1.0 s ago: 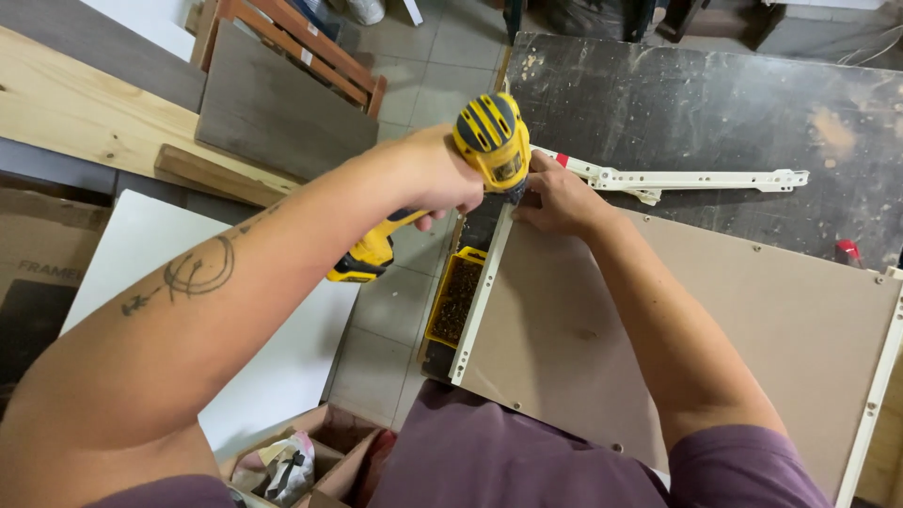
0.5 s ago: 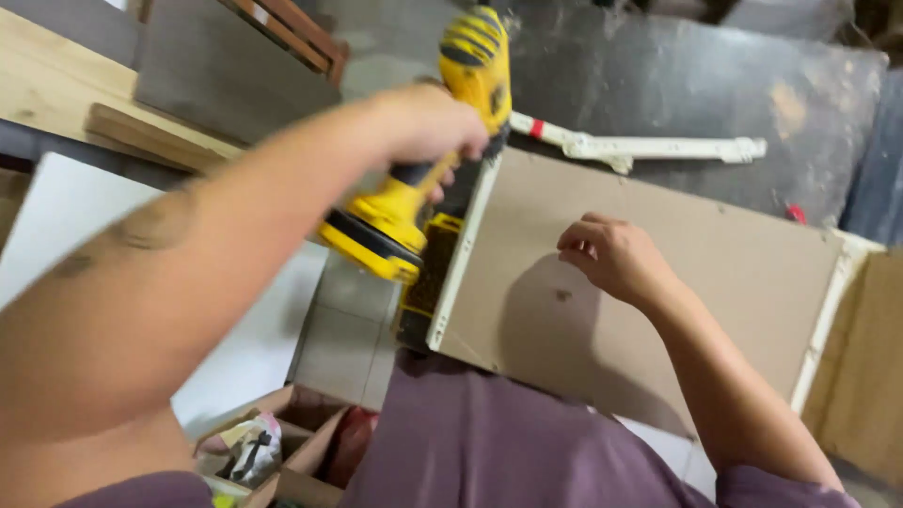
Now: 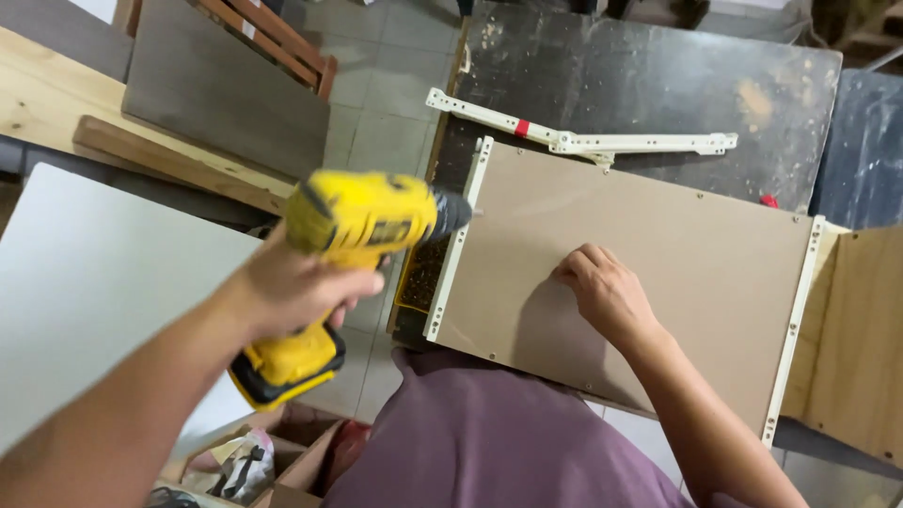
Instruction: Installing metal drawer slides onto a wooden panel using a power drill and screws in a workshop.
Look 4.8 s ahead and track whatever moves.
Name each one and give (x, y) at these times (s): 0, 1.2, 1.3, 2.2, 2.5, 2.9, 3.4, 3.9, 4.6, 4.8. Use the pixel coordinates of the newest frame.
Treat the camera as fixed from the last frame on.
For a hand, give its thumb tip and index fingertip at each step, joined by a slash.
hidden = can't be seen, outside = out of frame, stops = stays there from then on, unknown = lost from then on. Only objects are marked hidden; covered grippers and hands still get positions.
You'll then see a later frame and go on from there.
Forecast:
yellow cordless drill: (346, 247) (319, 352) (315, 349) (404, 229) (408, 223) (407, 221) (402, 221) (361, 259) (354, 261) (354, 262)
left hand: (373, 289)/(386, 259) (337, 392)/(354, 364) (333, 389)/(351, 365) (406, 265)/(405, 244) (405, 259)/(402, 231) (402, 257)/(400, 233) (398, 249)/(401, 242) (407, 235)/(401, 252) (398, 237)/(392, 258) (400, 238)/(395, 256)
right hand: (569, 272)/(565, 276) (502, 278)/(496, 277) (498, 273)/(494, 275) (461, 232)/(460, 227) (465, 231)/(466, 227) (463, 230)/(464, 224) (463, 212)/(457, 206) (388, 205)/(389, 186) (383, 197)/(383, 188) (383, 196)/(385, 189)

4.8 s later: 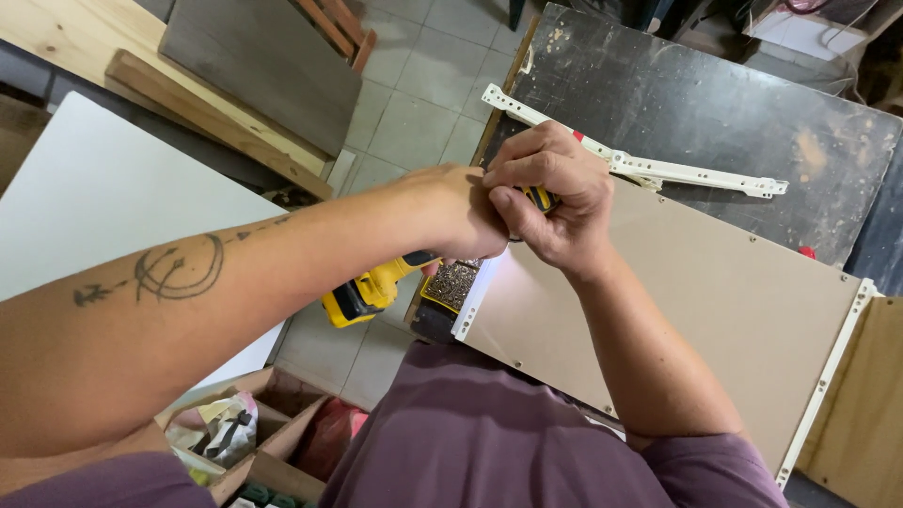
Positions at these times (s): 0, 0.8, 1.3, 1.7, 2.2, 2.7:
yellow cordless drill: (437, 251) (434, 263) (436, 272) (406, 247) (299, 296) (419, 117)
left hand: (486, 233)/(471, 250) (483, 242)/(463, 255) (494, 250)/(477, 267) (431, 267)/(421, 275) (327, 322)/(308, 338) (435, 151)/(424, 122)
right hand: (489, 190)/(486, 182) (481, 191)/(478, 188) (483, 201)/(480, 195) (526, 232)/(530, 187) (462, 382)/(454, 364) (496, 368)/(488, 355)

